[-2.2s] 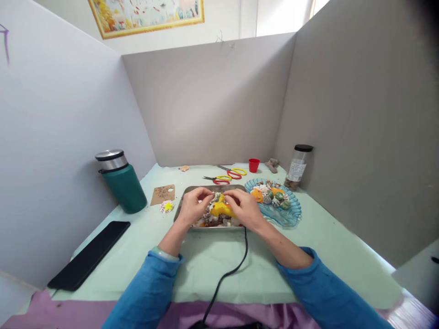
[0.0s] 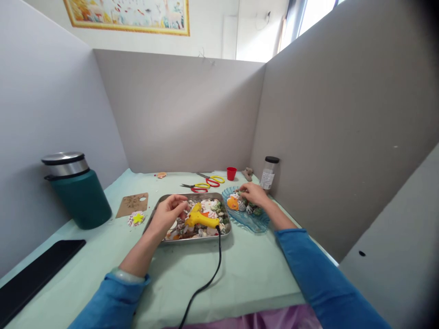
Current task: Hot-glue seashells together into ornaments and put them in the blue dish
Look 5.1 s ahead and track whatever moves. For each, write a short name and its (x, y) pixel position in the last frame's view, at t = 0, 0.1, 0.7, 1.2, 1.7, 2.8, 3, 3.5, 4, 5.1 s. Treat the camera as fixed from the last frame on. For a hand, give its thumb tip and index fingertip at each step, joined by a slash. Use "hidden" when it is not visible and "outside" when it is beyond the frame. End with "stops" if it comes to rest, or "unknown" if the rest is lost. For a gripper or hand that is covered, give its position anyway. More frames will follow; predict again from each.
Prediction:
yellow hot glue gun: (200, 218) (200, 218) (200, 218) (200, 218) (200, 218) (200, 218) (200, 218) (196, 212) (212, 193) (213, 193)
left hand: (190, 202)/(186, 201) (191, 202)/(186, 201) (186, 199)/(190, 205) (188, 200)/(188, 211) (189, 201)/(189, 212) (187, 203)/(187, 209) (171, 194)/(174, 195) (171, 197)/(173, 201) (177, 208)/(179, 208) (194, 203)/(188, 202)
right hand: (242, 194)/(240, 192) (244, 193)/(242, 192) (198, 197)/(194, 197) (191, 200)/(187, 203) (194, 200)/(193, 205) (197, 202)/(197, 205) (206, 197)/(206, 204) (205, 217)/(201, 208) (206, 204)/(208, 201) (206, 205)/(208, 202)

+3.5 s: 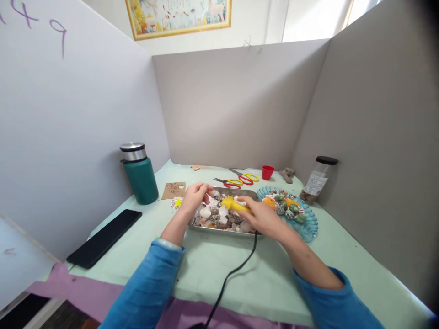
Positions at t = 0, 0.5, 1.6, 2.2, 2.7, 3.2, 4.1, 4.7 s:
yellow hot glue gun: (233, 205) (251, 188) (251, 189) (260, 188) (257, 188) stops
white seashell with red speckles: hidden hidden (231, 197) (241, 195) (239, 198) (238, 204) (240, 206) (232, 198)
left hand: (209, 187)/(211, 191) (213, 198)/(214, 198) (231, 196)/(225, 194) (229, 199)/(227, 199) (223, 203)/(224, 203) (237, 198)/(236, 199) (241, 206)/(238, 198) (236, 196)/(231, 196)
right hand: (241, 211)/(238, 202) (244, 198)/(246, 197) (244, 200)/(246, 197) (251, 198)/(253, 193) (250, 198)/(251, 191) (247, 199)/(249, 196) (250, 197)/(252, 195) (246, 196)/(246, 193)

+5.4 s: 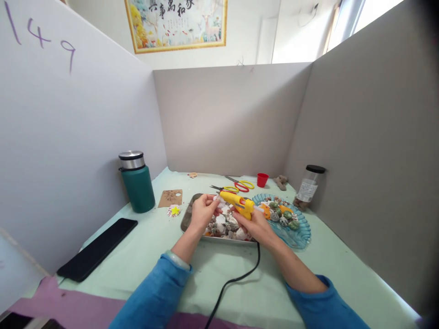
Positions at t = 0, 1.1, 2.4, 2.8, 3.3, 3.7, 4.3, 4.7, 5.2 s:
white seashell with red speckles: (217, 201) (215, 198) (212, 198) (211, 198) (212, 194) (214, 194) (209, 197) (209, 196) (217, 195)
left hand: (222, 199)/(217, 200) (220, 199)/(216, 199) (211, 197)/(213, 196) (208, 197)/(212, 194) (213, 195)/(211, 196) (214, 194)/(213, 193) (211, 204)/(212, 202) (212, 202)/(212, 202) (217, 196)/(212, 197)

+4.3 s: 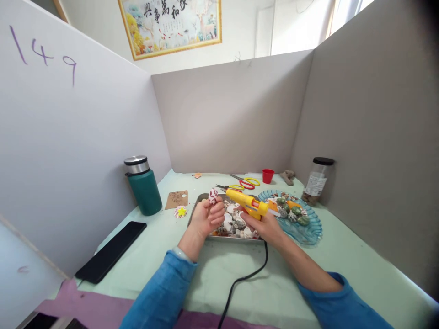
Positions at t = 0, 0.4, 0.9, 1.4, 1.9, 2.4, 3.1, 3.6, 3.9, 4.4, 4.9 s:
yellow hot glue gun: (248, 202) (248, 201) (247, 199) (247, 198) (246, 199) (246, 199) (246, 198) (245, 200) (246, 199) (246, 199) (237, 210)
white seashell with red speckles: (213, 196) (214, 196) (221, 194) (222, 197) (219, 197) (220, 197) (221, 200) (221, 199) (223, 200) (223, 200) (219, 199)
left hand: (216, 203)/(217, 202) (217, 202)/(217, 201) (221, 195)/(217, 196) (222, 196)/(220, 198) (218, 196)/(219, 194) (219, 196)/(219, 195) (220, 196)/(220, 197) stops

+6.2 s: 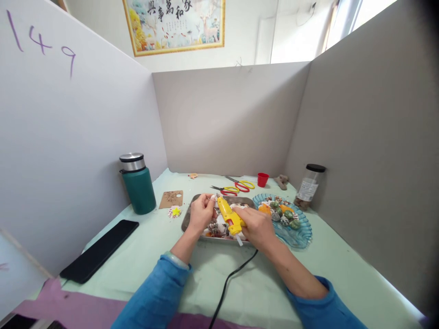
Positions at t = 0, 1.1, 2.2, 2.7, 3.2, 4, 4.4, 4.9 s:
yellow hot glue gun: (230, 217) (241, 206) (248, 198) (246, 199) (252, 195) stops
white seashell with red speckles: (214, 199) (216, 198) (225, 202) (229, 205) (232, 208) stops
left hand: (216, 197)/(216, 200) (216, 196)/(215, 196) (225, 201)/(222, 202) (230, 205)/(229, 202) (233, 206)/(230, 209) stops
right hand: (246, 220)/(233, 211) (240, 215)/(237, 214) (237, 209)/(239, 205) (238, 207)/(239, 205) (241, 205)/(241, 201) unknown

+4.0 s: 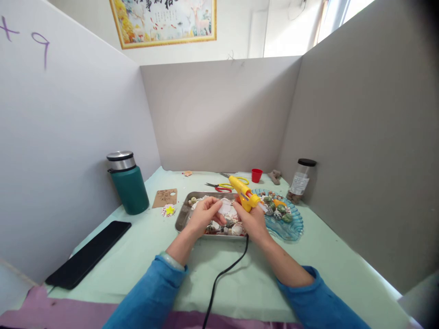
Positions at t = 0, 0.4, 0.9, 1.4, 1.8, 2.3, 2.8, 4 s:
left hand: (225, 201)/(222, 207) (226, 203)/(225, 206) (225, 202)/(223, 207) (224, 201)/(226, 199) (225, 204)/(227, 200) (228, 205)/(228, 204) (227, 205)/(223, 209) (228, 206)/(225, 212)

